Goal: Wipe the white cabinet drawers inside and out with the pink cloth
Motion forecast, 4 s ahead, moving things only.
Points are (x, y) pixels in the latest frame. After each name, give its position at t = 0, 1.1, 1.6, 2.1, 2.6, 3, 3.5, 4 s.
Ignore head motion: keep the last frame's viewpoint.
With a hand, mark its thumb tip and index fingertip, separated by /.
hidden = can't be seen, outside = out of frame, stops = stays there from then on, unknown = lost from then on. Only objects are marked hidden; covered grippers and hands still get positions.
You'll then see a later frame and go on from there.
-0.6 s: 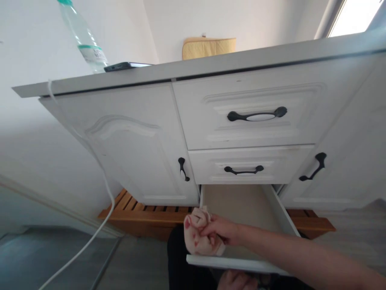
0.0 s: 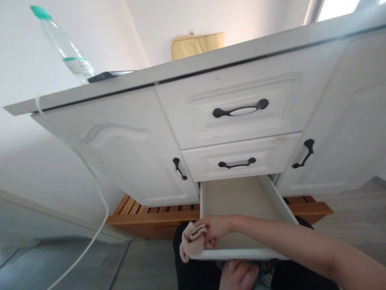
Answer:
pink cloth: (194, 240) (311, 212) (257, 186) (189, 196) (248, 191) (254, 190) (199, 198) (212, 193)
white drawer with black handle: (242, 250) (237, 195) (236, 190) stops
left hand: (253, 273)/(256, 268) (233, 210)/(240, 200) (206, 230)/(209, 220) (188, 247)/(192, 236) (189, 246)/(194, 239) (191, 246)/(195, 237) stops
right hand: (207, 248)/(193, 245) (316, 214)/(309, 203) (261, 190)/(257, 181) (189, 198)/(185, 194) (253, 191)/(244, 190) (258, 194)/(253, 183) (202, 199)/(193, 196) (214, 198)/(206, 194)

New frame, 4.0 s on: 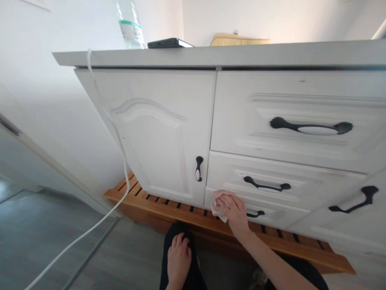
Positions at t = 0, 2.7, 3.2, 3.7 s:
pink cloth: (222, 205) (279, 230) (251, 257) (263, 268)
right hand: (222, 210)/(215, 204) (275, 234)/(275, 224) (252, 270)/(249, 245) (268, 287)/(257, 255)

